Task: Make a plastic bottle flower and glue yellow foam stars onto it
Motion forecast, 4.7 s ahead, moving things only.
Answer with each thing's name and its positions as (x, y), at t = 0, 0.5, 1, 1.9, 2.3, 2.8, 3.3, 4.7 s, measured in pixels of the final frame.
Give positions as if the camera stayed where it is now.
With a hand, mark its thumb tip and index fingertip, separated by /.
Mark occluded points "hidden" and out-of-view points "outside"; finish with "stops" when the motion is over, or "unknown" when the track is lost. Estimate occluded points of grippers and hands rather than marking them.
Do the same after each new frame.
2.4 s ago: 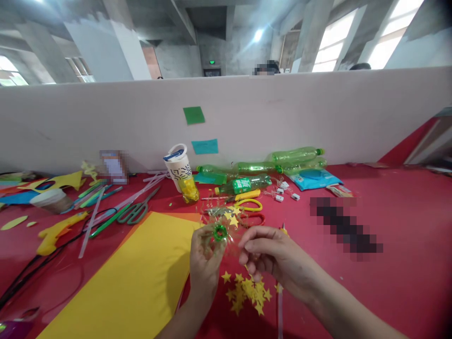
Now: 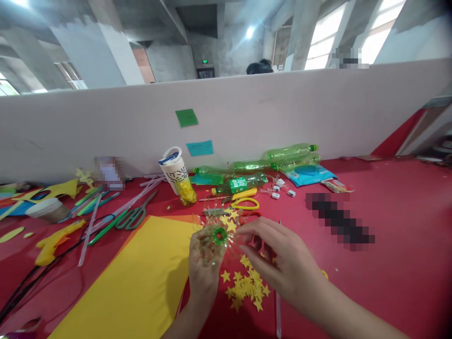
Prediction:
left hand: (225, 243)/(212, 233) (225, 241)/(211, 229) (226, 244)/(211, 234) (225, 246)/(212, 232) (223, 243)/(209, 230) (220, 245)/(202, 232) (223, 244)/(211, 232) (224, 240)/(207, 231)
right hand: (248, 246)/(237, 237) (256, 240)/(242, 238) (242, 245)/(236, 247) (235, 256)/(231, 261) (239, 250)/(230, 248) (245, 248)/(237, 240) (253, 240)/(244, 242) (238, 255)/(234, 261)

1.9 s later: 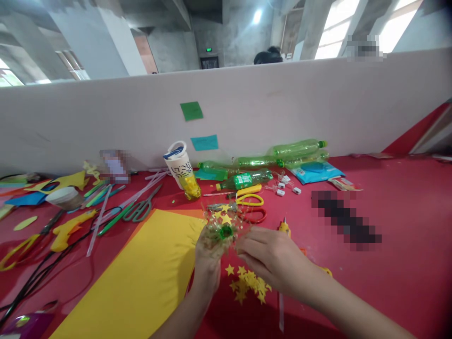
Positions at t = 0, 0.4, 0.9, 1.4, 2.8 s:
left hand: (230, 243)/(218, 229) (229, 240)/(215, 226) (226, 241)/(208, 228) (229, 240)/(217, 228) (229, 237)/(212, 227)
right hand: (242, 254)/(237, 258) (245, 248)/(236, 246) (252, 247)/(244, 239) (261, 239)/(251, 241) (245, 253)/(242, 260)

